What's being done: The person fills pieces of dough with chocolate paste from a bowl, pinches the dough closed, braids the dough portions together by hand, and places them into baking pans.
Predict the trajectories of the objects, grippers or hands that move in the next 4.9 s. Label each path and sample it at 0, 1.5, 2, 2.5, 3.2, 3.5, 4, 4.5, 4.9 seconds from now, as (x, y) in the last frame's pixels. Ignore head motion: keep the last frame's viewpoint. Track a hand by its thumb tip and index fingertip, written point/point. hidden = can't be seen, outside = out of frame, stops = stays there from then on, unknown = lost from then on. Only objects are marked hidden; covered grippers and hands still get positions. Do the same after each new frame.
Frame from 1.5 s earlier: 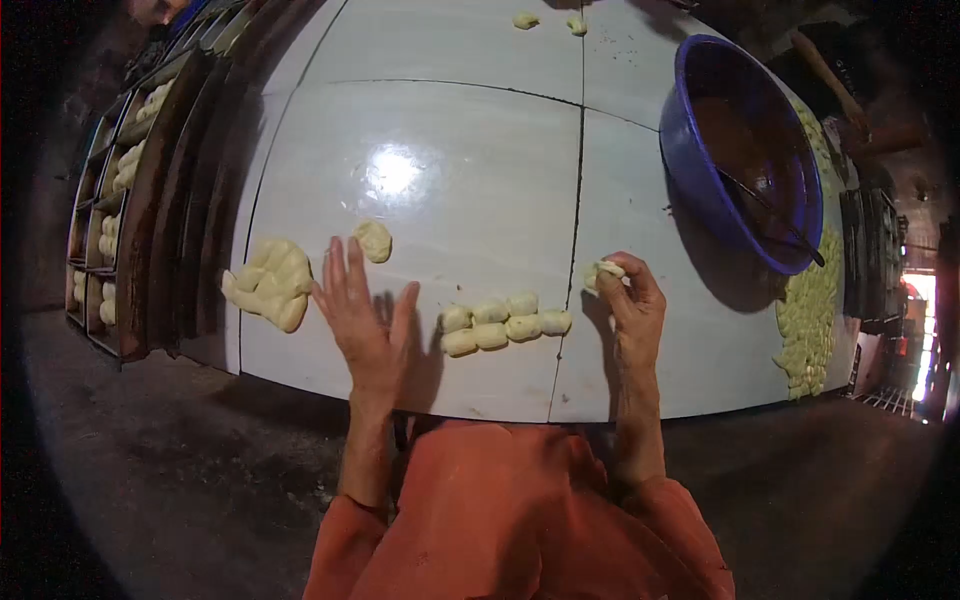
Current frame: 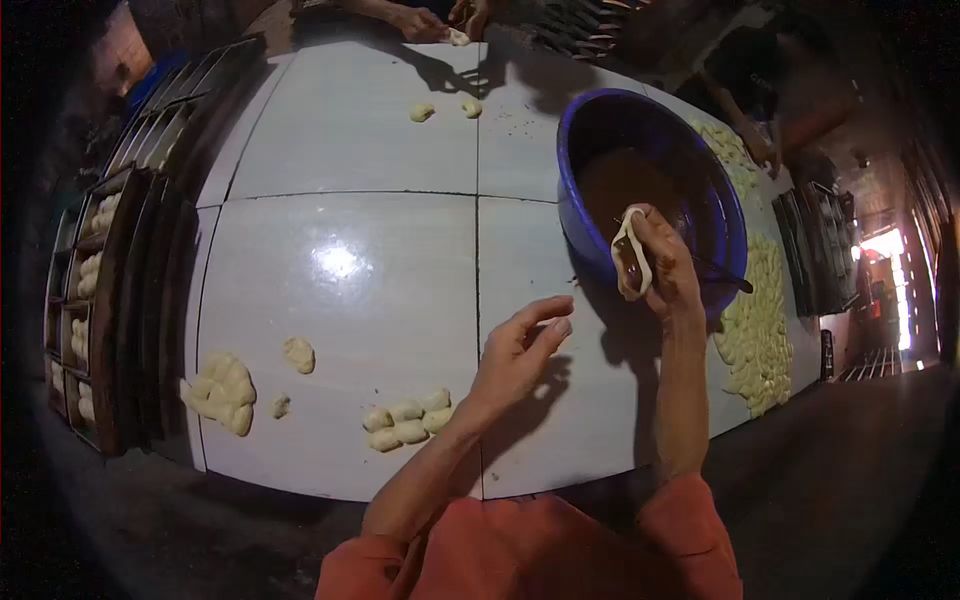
cluster of filled dough rolls: (411, 420) (411, 420) (411, 420) (420, 422) (399, 428) (388, 440) (86, 424) (59, 334) (56, 332)
small dough piece: (633, 250) (442, 366) (457, 398) hidden hidden hidden hidden hidden hidden
left hand: (565, 318)/(565, 297) (431, 357)/(442, 339) (443, 385)/(447, 368) (444, 427)/(440, 391) (397, 447)/(382, 395) (386, 444)/(382, 423) (87, 437)/(75, 405) (61, 343)/(61, 316) (59, 343)/(54, 304)
right hand: (640, 210)/(630, 215) (441, 353)/(451, 337) (461, 402)/(460, 383) (458, 423)/(452, 396) (423, 439)/(409, 392) (411, 445)/(406, 425) (104, 427)/(96, 392) (57, 332)/(63, 321) (45, 309)/(42, 297)

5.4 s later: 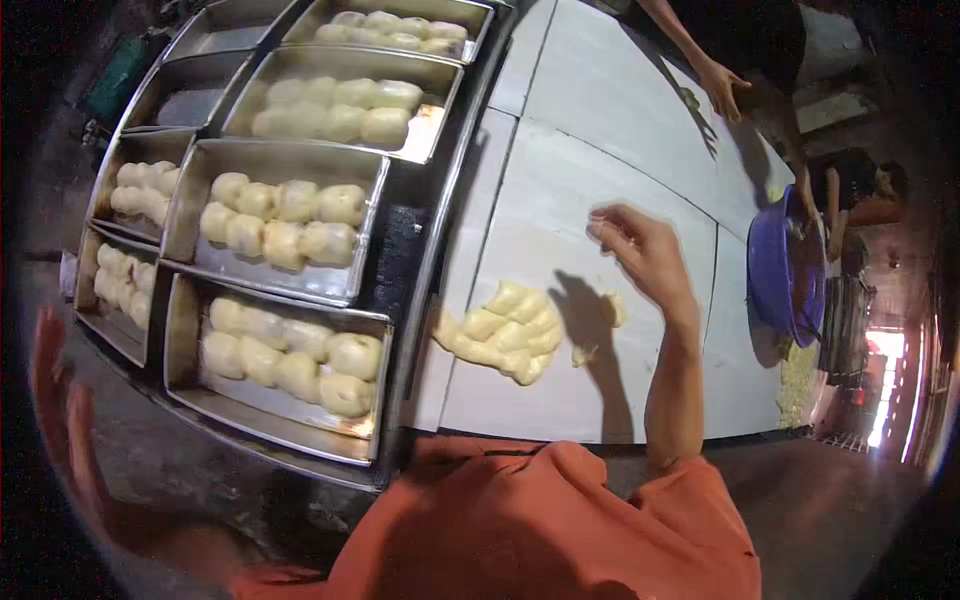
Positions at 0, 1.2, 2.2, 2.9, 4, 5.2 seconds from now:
small dough piece: hidden (539, 278) (692, 302) (789, 291) (726, 314) (698, 347)
left hand: (85, 390)/(60, 317) (551, 299)/(518, 268) (698, 294)/(688, 280) (743, 340)/(736, 320) (726, 308)/(719, 301) (710, 351)/(707, 339)
right hand: (596, 224)/(597, 212) (543, 279)/(546, 265) (714, 308)/(710, 301) (798, 287)/(795, 281) (743, 329)/(746, 306) (714, 339)/(710, 342)

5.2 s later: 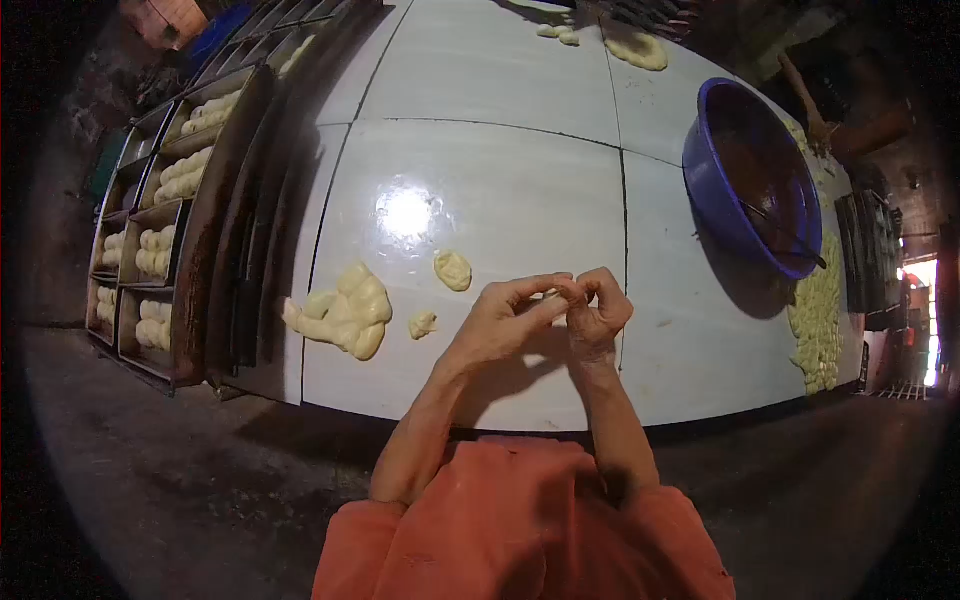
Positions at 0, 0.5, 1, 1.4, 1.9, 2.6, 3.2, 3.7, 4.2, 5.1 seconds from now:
small dough piece: (570, 297) (550, 321) stops
small dough piece: hidden hidden hidden (331, 280) (336, 254) (402, 223) (620, 252) (717, 235) (735, 209) (626, 224)
left hand: (559, 295)/(567, 282) (485, 303)/(471, 276) (320, 321)/(293, 302) (370, 296)/(326, 266) (366, 288)/(354, 284) (400, 282)/(366, 249) (598, 235)/(592, 213) (709, 279)/(685, 210) (634, 241)/(631, 230) (598, 224)/(593, 223)
right hand: (563, 278)/(576, 285) (548, 320)/(552, 301) (336, 277)/(334, 257) (345, 257)/(352, 248) (359, 249)/(367, 242) (430, 215)/(431, 204) (600, 258)/(605, 246) (723, 228)/(716, 219) (721, 217)/(720, 216) (628, 243)/(630, 219)

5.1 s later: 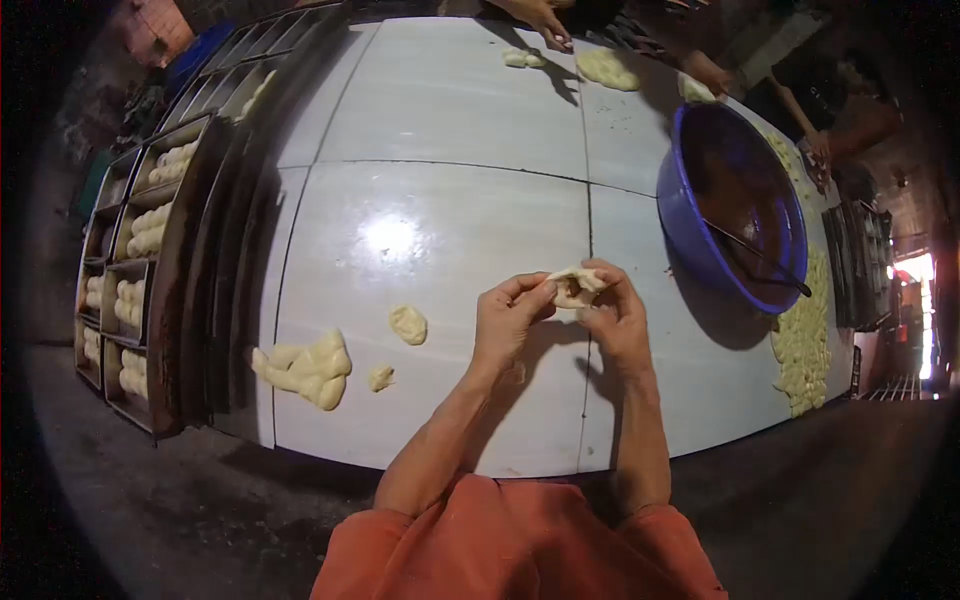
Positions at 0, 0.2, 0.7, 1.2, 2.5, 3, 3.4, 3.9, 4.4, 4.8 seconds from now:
large lump of dough: (306, 369) (306, 369) (306, 369) (306, 369) (310, 367) (294, 366) (283, 367) (305, 372) stops
small dough piece: (574, 286) (543, 282) (527, 289) (522, 330) (513, 352) stops
small dough piece: hidden hidden hidden hidden (317, 364) (344, 334) (394, 321) (480, 345) (671, 332) (718, 238)
left hand: (551, 279)/(549, 275) (535, 286)/(532, 272) (517, 285)/(520, 279) (525, 326)/(529, 309) (323, 380)/(287, 346) (341, 369)/(323, 341) (335, 366)/(325, 346) (465, 354)/(462, 324) (682, 365)/(647, 265) (607, 312)/(600, 283)
right hand: (583, 300)/(586, 271) (541, 295)/(546, 275) (521, 319)/(519, 290) (516, 303)/(536, 316) (310, 332)/(313, 324) (339, 327)/(348, 318) (394, 320)/(398, 311) (482, 341)/(487, 334) (713, 311)/(693, 299) (717, 232)/(714, 229)

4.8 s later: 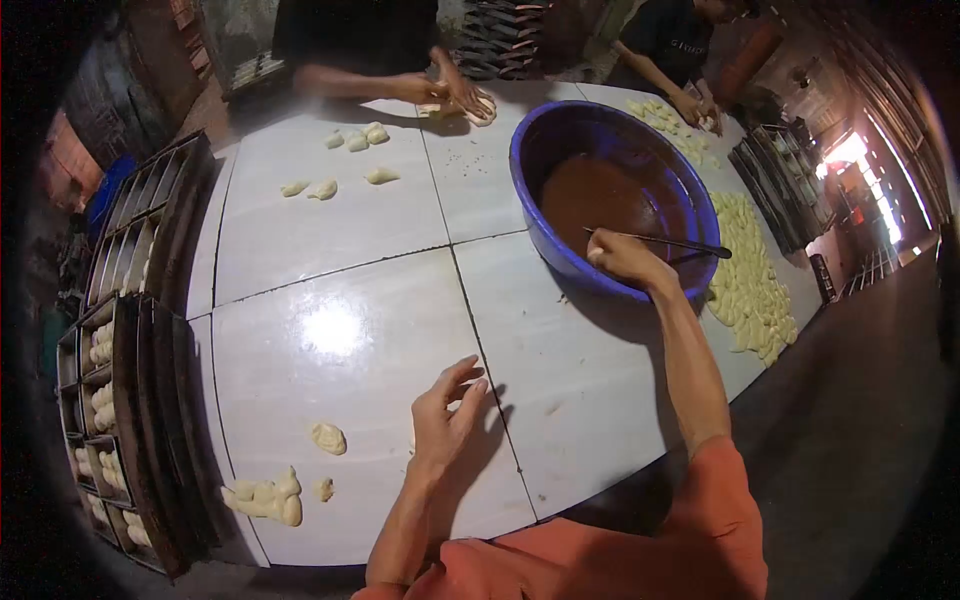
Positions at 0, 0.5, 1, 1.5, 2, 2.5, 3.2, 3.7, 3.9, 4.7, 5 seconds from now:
large lump of dough: (266, 498) (266, 498) (266, 498) (266, 498) (266, 498) (266, 498) (265, 502) (245, 501) (245, 498) (266, 501) (266, 501)
small dough piece: (597, 249) (576, 285) (415, 379) (388, 417) (410, 420) (459, 441) stops
small dough piece: hidden hidden hidden hidden hidden hidden hidden (250, 508) (251, 503) (441, 454) (578, 419)
left hand: (483, 382)/(471, 354) (517, 348)/(527, 336) (401, 387)/(407, 372) (368, 401)/(377, 384) (396, 420)/(406, 406) (381, 428)/(373, 397) (280, 517)/(250, 501) (292, 502)/(251, 475) (296, 505)/(271, 482) (442, 465)/(424, 421) (586, 423)/(541, 353)
right hand: (596, 242)/(594, 239) (581, 243)/(575, 246) (413, 403)/(408, 377) (385, 432)/(373, 402) (401, 398)/(410, 397) (458, 441)/(455, 428) (278, 497)/(271, 472) (264, 498)/(276, 494) (267, 494)/(270, 486) (447, 440)/(453, 421) (564, 414)/(557, 390)

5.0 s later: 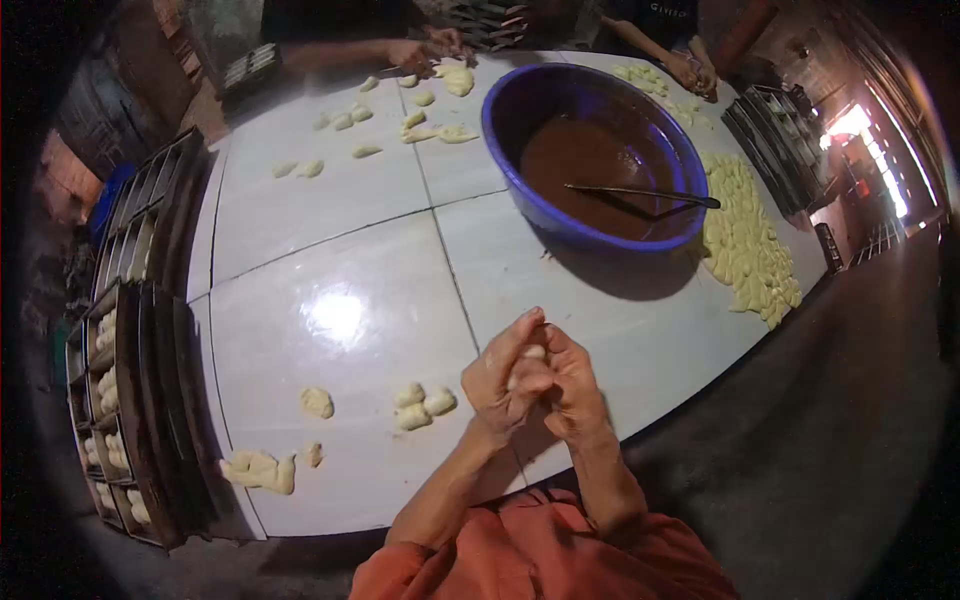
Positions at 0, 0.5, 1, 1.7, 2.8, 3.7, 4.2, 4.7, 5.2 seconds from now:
large lump of dough: (259, 471) (259, 471) (259, 471) (259, 471) (259, 471) (247, 475) (231, 473) stops
small dough piece: (531, 357) (596, 205) (601, 209) (426, 337) (412, 391) (404, 398) (404, 398) (404, 398) hidden
small dough piece: hidden hidden hidden hidden hidden hidden (270, 458) (281, 464) (354, 416)
left hand: (551, 369)/(501, 295) (540, 317)/(528, 296) (552, 294)/(550, 282) (417, 343)/(413, 328) (394, 386)/(400, 373) (250, 480)/(242, 468) (278, 468)/(267, 457) (284, 469)/(275, 458) (349, 434)/(333, 405)
right hand: (526, 358)/(520, 334) (590, 184)/(591, 183) (592, 181)/(588, 186) (434, 345)/(429, 328) (420, 396)/(413, 379) (280, 496)/(264, 464) (258, 460)/(275, 455) (274, 465)/(276, 459) (348, 415)/(344, 402)

